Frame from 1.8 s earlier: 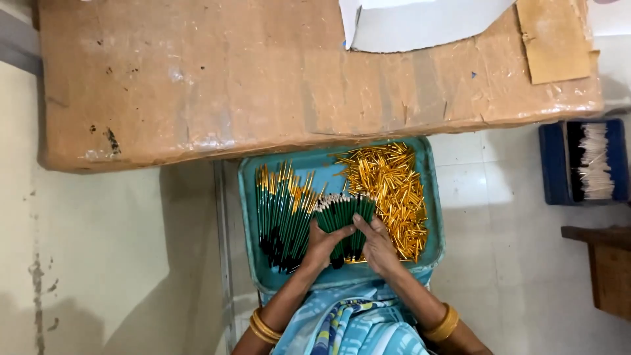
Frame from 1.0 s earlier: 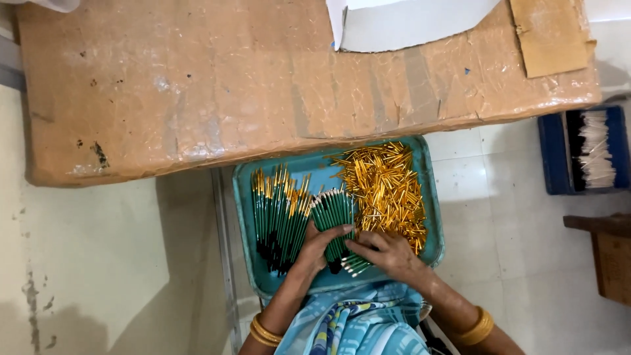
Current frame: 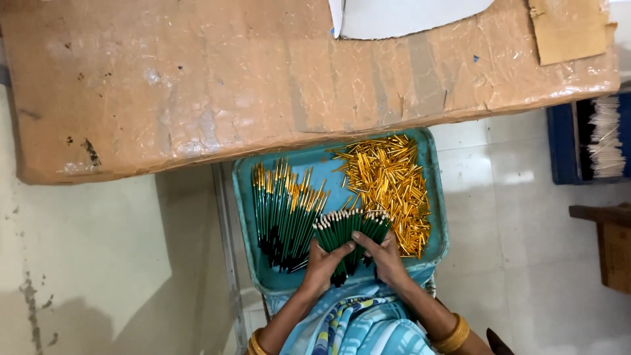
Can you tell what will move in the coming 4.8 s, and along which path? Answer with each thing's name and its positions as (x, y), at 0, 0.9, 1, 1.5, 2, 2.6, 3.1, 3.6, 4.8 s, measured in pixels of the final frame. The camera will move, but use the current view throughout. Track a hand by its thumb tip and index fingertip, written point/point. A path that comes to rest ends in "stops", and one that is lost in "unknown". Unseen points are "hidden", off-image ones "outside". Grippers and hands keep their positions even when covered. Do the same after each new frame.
bundle of green brush handles: (349, 236) (348, 235) (347, 236) (337, 232) (340, 239) (352, 235) (348, 235) (347, 234) (340, 243)
left hand: (353, 244)/(353, 235) (353, 245)/(350, 232) (350, 244)/(349, 231) (344, 235)/(345, 226) (346, 237)/(343, 225) (352, 249)/(350, 234) (346, 249)/(342, 233) (344, 244)/(343, 232) (346, 236)/(345, 224)
right hand: (356, 236)/(360, 240) (354, 235)/(353, 234) (358, 232)/(356, 233) (364, 246)/(360, 238) (365, 258)/(347, 244) (354, 236)/(354, 233) (349, 240)/(351, 236) (352, 238)/(351, 233) (353, 260)/(346, 244)

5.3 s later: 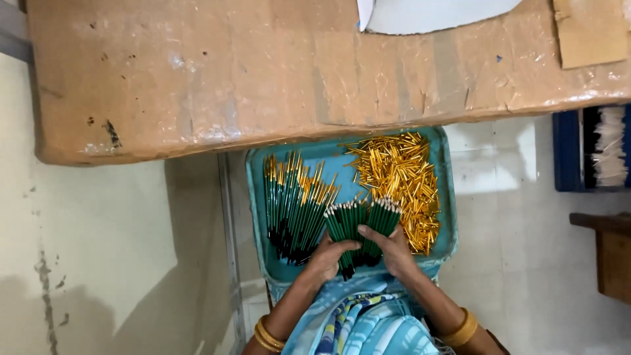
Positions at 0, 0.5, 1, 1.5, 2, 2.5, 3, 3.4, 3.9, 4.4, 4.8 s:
bundle of green brush handles: (360, 231) (357, 228) (358, 227) (349, 241) (358, 228) (361, 227) (363, 239) (359, 229) (353, 254) (353, 218) (369, 206)
left hand: (357, 245)/(357, 225) (353, 233)/(351, 219) (354, 231)/(352, 215) (349, 236)/(359, 218) (349, 243)/(352, 231) (348, 243)/(355, 228) (350, 239)/(361, 215) (346, 248)/(353, 222) (353, 235)/(366, 220) (339, 210)/(344, 201) (377, 226)/(358, 180)
right hand: (363, 231)/(363, 224) (358, 242)/(358, 229) (357, 240)/(358, 218) (362, 253)/(359, 229) (359, 236)/(360, 223) (360, 237)/(361, 222) (367, 246)/(370, 229) (353, 240)/(351, 222) (356, 252)/(351, 228) (344, 236)/(355, 204) (356, 213)/(365, 186)

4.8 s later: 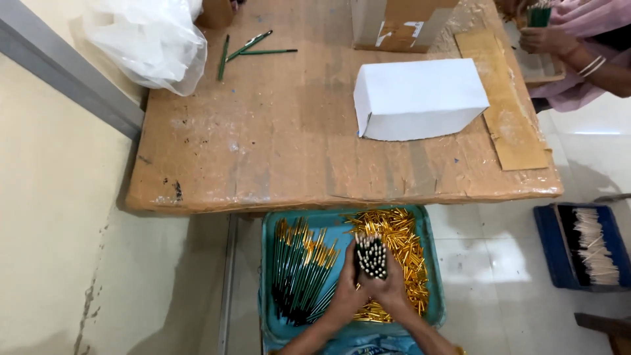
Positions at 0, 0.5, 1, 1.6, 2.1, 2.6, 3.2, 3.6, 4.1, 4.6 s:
bundle of green brush handles: (370, 262) (352, 164) (348, 166) (337, 156) stops
left hand: (376, 273)/(360, 237) (375, 177)/(339, 135) (374, 185)/(365, 151) (361, 162)/(341, 134) (359, 161)/(339, 133) (359, 163)/(340, 132) (363, 168)/(345, 138) stops
right hand: (359, 272)/(367, 248) (344, 179)/(344, 160) (343, 193)/(337, 175) (368, 214)/(392, 175) unknown

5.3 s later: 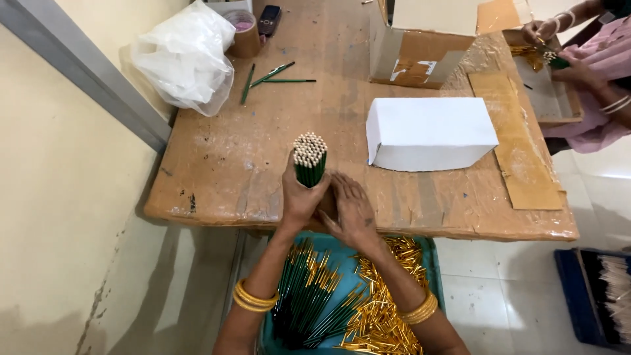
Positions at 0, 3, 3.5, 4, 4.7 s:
bundle of green brush handles: (311, 168) (313, 162) (323, 157) (314, 153) (303, 161)
left hand: (330, 172)/(315, 155) (336, 166)/(326, 168) (339, 163)/(326, 144) (336, 159)/(321, 151) (319, 165)/(314, 163)

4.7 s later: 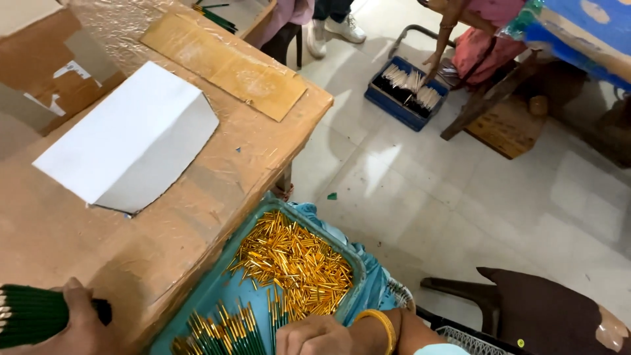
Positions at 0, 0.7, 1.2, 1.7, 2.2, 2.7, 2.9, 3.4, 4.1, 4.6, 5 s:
bundle of green brush handles: (41, 314) (38, 332) (37, 306) (58, 284) (68, 280) (69, 283) (72, 284) (77, 285) (64, 254) (100, 257) (112, 261)
left hand: (73, 291)/(61, 296) (82, 285)/(50, 292) (73, 279)/(36, 297) (75, 288)/(26, 294) (110, 273)/(28, 295) (115, 294)/(34, 310) (116, 292)/(36, 308) (115, 284)/(23, 289) (80, 273)/(38, 269) (115, 256)/(39, 263) (133, 264)/(51, 254)
right hand: outside outside (306, 261)/(298, 241) (292, 280)/(287, 275) (278, 288)/(265, 285) (269, 311)/(271, 298) (268, 316)/(271, 301) (267, 323)/(265, 315) (163, 283)/(147, 259) (140, 286)/(110, 248) (135, 281)/(115, 251)

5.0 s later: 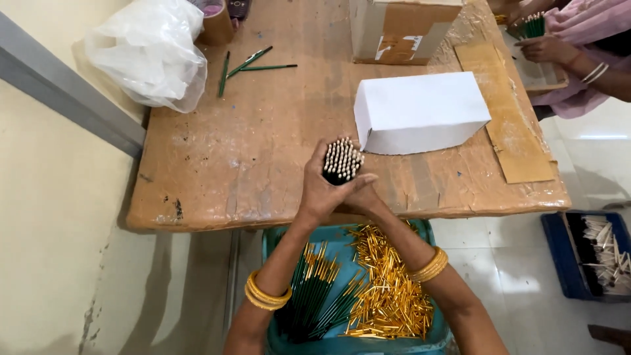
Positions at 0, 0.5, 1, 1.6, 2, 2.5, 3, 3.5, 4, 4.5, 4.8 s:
bundle of green brush handles: (341, 166) (345, 165) (321, 194) (457, 175) (456, 174) (455, 171) (472, 156) (452, 85) (430, 86) (422, 86) (437, 80)
white cardboard box: (419, 111) (419, 111) (419, 111) (419, 111) (418, 114) (417, 107) (402, 49) (289, 28) (290, 34) (311, 37) (373, 39)
left hand: (373, 180)/(346, 137) (367, 176)/(359, 147) (335, 193)/(331, 171) (396, 155)/(360, 92) (379, 148)/(365, 86) (378, 145)/(368, 83) (334, 94)/(324, 63) (256, 84)/(265, 71) (259, 81)/(264, 75) (270, 81)/(284, 74) (300, 75)/(304, 73)
right hand: (323, 187)/(329, 161) (312, 193)/(316, 167) (341, 223)/(352, 189) (449, 167)/(463, 170) (438, 166)/(454, 160) (437, 173)/(448, 169) (467, 144)/(479, 144) (448, 73)/(459, 76) (419, 76)/(430, 78) (412, 76)/(422, 77) (432, 64)/(439, 65)

